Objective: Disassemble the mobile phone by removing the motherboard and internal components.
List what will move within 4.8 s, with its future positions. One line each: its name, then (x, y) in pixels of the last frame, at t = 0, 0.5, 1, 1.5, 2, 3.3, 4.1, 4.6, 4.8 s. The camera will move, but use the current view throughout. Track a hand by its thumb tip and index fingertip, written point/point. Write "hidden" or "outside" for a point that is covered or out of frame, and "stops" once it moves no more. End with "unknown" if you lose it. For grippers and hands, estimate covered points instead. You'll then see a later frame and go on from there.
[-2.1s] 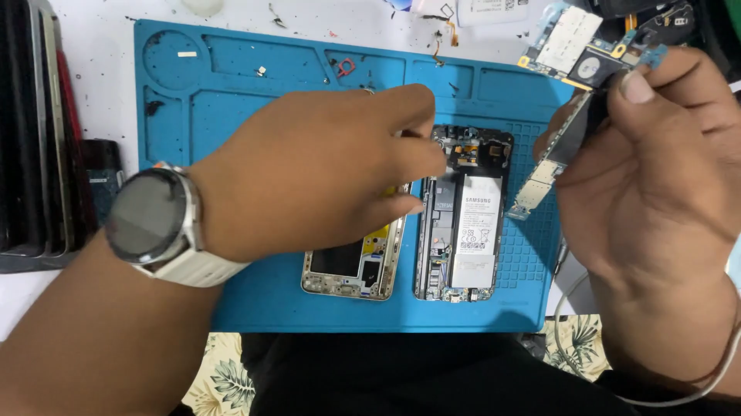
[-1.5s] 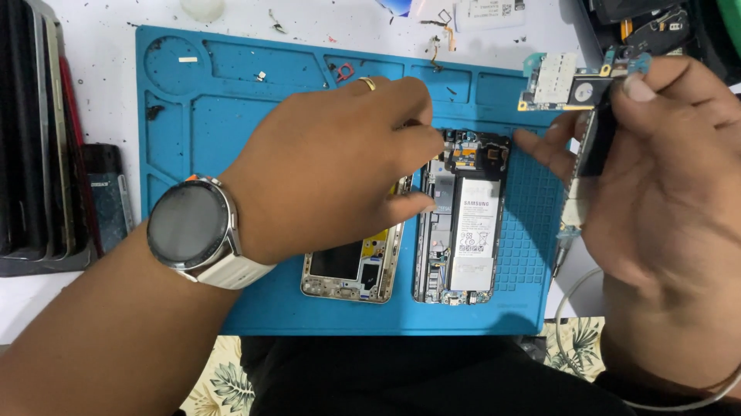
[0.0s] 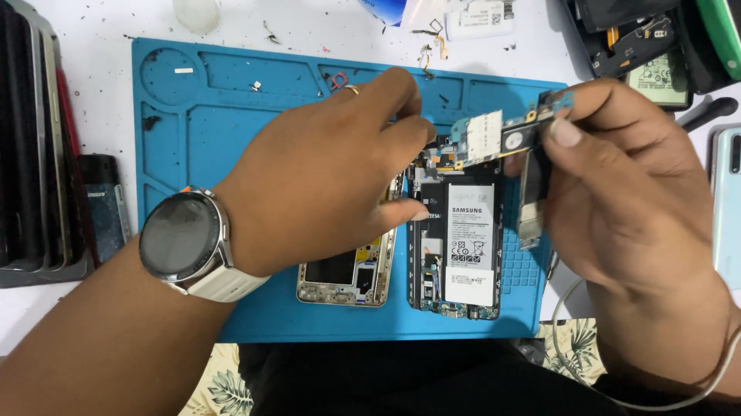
blue L-shaped phone motherboard: (527, 150) (468, 212) (559, 130) (624, 81) (540, 91) (579, 82) (590, 105) (574, 126) (550, 147)
black phone chassis with Samsung battery: (456, 229) (453, 230) (480, 182) (513, 150) (486, 160) (478, 156) stops
left hand: (421, 216)/(405, 144) (407, 209)/(399, 155) (457, 190)/(463, 79) (441, 206)/(493, 103) (409, 205)/(414, 201) (418, 202)/(409, 227) (426, 234)/(437, 204) (415, 219)/(436, 188) (420, 222)/(438, 188)
right hand: (559, 130)/(559, 114) (497, 199)/(484, 198) (599, 107)/(580, 107) (673, 63)/(653, 72) (583, 73)/(575, 70) (619, 66)/(624, 75) (583, 149)/(546, 48) (560, 120)/(498, 85) (516, 164)/(543, 125)

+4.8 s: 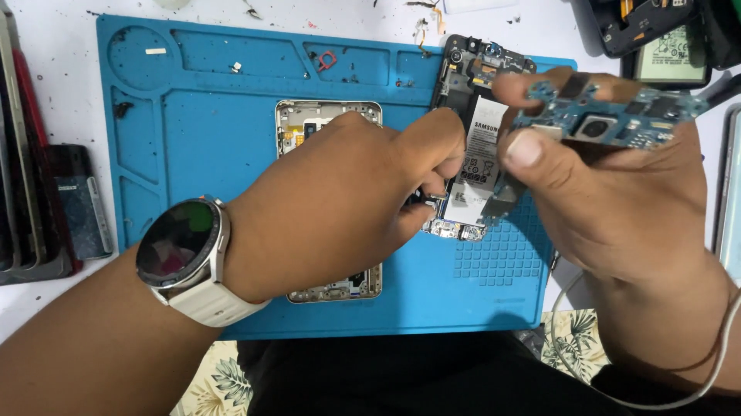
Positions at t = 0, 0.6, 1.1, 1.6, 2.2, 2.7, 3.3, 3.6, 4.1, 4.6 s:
blue L-shaped phone motherboard: (562, 127) (523, 126) (514, 185) (610, 179) (468, 296) (467, 294) (469, 291) (468, 287) (476, 285) (465, 287)
left hand: (418, 211)/(437, 174) (421, 211)/(438, 149) (422, 206)/(451, 181) (378, 207)/(383, 238) (374, 197)/(381, 241) (383, 196)/(383, 234) (367, 203)/(375, 232) (361, 218)/(384, 232) (354, 227)/(384, 235) (379, 194)/(378, 234)
right hand: (523, 146)/(554, 102) (485, 146)/(499, 81) (460, 217)/(477, 171) (576, 195)/(583, 150) (486, 349)/(478, 317) (489, 344)/(481, 315) (490, 341)/(481, 309) (491, 333)/(483, 308) (509, 333)/(494, 303) (507, 337)/(480, 306)

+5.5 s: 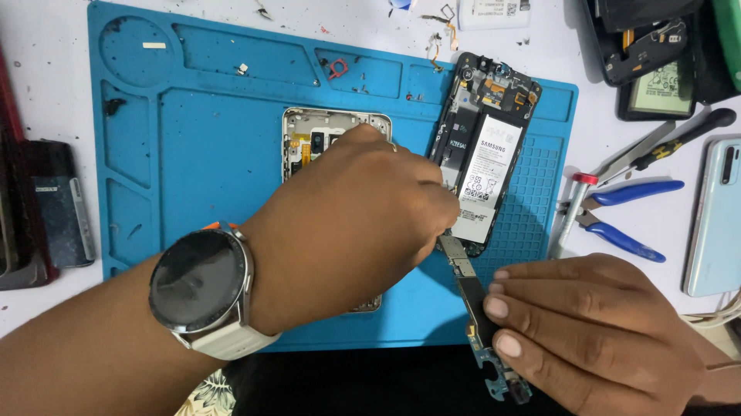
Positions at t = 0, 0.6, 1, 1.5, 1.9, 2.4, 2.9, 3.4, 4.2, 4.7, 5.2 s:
blue L-shaped phone motherboard: (479, 314) (481, 317) (485, 316) (512, 296) (553, 213) (482, 312) (469, 318) (468, 320) (473, 318) (482, 310) (468, 317)
left hand: (403, 216)/(397, 246) (392, 225)/(407, 252) (417, 213)/(411, 254) (414, 201)/(418, 238) (401, 206)/(412, 227) (390, 202)/(398, 232) (400, 218)/(399, 238) (363, 209)/(397, 247) (403, 204)/(401, 253) (427, 200)/(422, 244) (389, 212)/(407, 245)
right hand: (516, 373)/(493, 341) (515, 365)/(503, 342) (513, 358)/(502, 331) (507, 330)/(528, 295) (556, 238)/(622, 164) (533, 384)/(520, 360) (513, 400)/(486, 355) (514, 398)/(482, 346) (516, 388)/(496, 315) (532, 370)/(521, 340) (508, 387)/(494, 306)

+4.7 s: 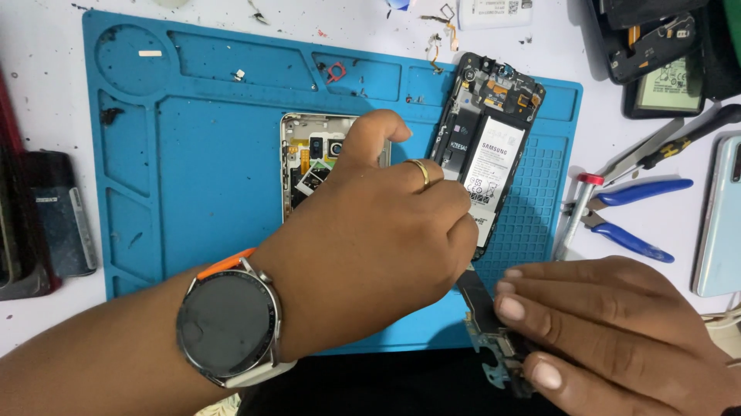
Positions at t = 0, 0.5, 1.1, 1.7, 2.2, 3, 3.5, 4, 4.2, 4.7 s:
blue L-shaped phone motherboard: (486, 317) (472, 323) (477, 324) (474, 335) (481, 328) (478, 322) (477, 321) (483, 318) (486, 318) (489, 320)
left hand: (429, 204)/(424, 248) (391, 215)/(410, 250) (372, 214)/(413, 236) (368, 214)/(392, 252) (363, 218)/(380, 258) (368, 230)/(386, 262) (347, 232)/(385, 260) (363, 226)/(395, 258) (363, 222)/(400, 254) (376, 217)/(396, 259)
right hand: (537, 378)/(527, 349) (513, 394)/(499, 312) (515, 396)/(499, 322) (516, 414)/(494, 337) (530, 387)/(504, 331) (527, 397)/(508, 359) (513, 382)/(509, 356) (528, 378)/(517, 350) (538, 372)/(520, 325) (540, 371)/(527, 340)

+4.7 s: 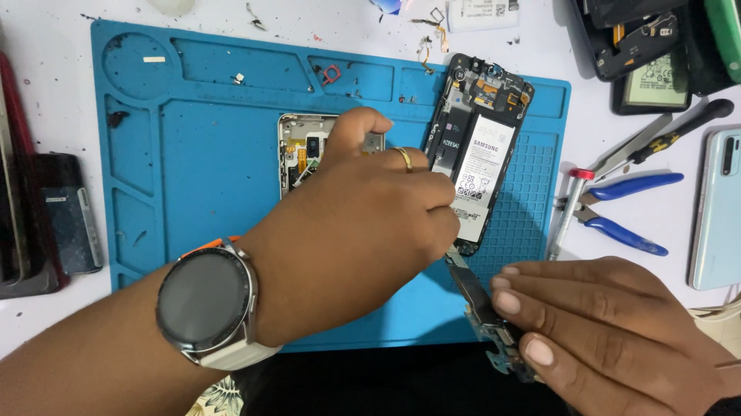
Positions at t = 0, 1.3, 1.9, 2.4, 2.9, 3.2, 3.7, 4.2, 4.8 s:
blue L-shaped phone motherboard: (482, 310) (546, 157) (509, 112) (516, 123) (509, 127) (502, 135) (530, 120) (533, 116) (537, 118)
left hand: (373, 214)/(393, 254) (426, 223)/(436, 189) (431, 185)/(461, 139) (437, 187)/(465, 149) (427, 184)/(458, 153) (436, 193)/(445, 161) (362, 121)/(360, 116) (271, 100)/(283, 113) (277, 171)/(296, 172)
right hand: (531, 358)/(517, 326) (543, 212)/(647, 99) (552, 189)/(550, 128) (572, 127)/(557, 145) (576, 160)/(605, 178) (519, 183)/(493, 169) (584, 140)/(582, 109) (585, 144)/(578, 144) (582, 148)/(587, 148)

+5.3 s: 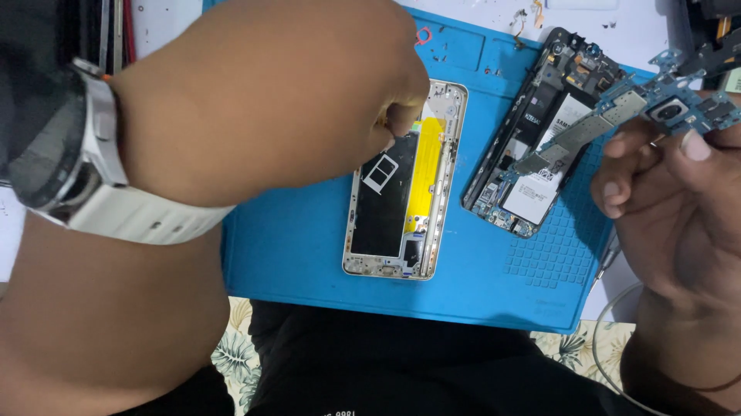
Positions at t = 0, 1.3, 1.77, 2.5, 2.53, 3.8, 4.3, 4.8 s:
blue L-shaped phone motherboard: (625, 110) (609, 234) (605, 296) (600, 297) (599, 298) (582, 306) (590, 304) (630, 280)
left hand: (373, 97)/(364, 130) (534, 107)/(540, 95) (574, 277)/(590, 275) (581, 277)/(613, 274) (580, 275)/(615, 272) (377, 88)/(380, 75) (376, 94)/(381, 80) (572, 318)/(624, 295)
right hand: (673, 147)/(673, 130) (683, 277)/(652, 225) (645, 328)/(610, 274) (635, 332)/(600, 277) (636, 334)/(600, 278) (645, 341)/(607, 283) (659, 324)/(617, 271) (666, 319)/(626, 268)

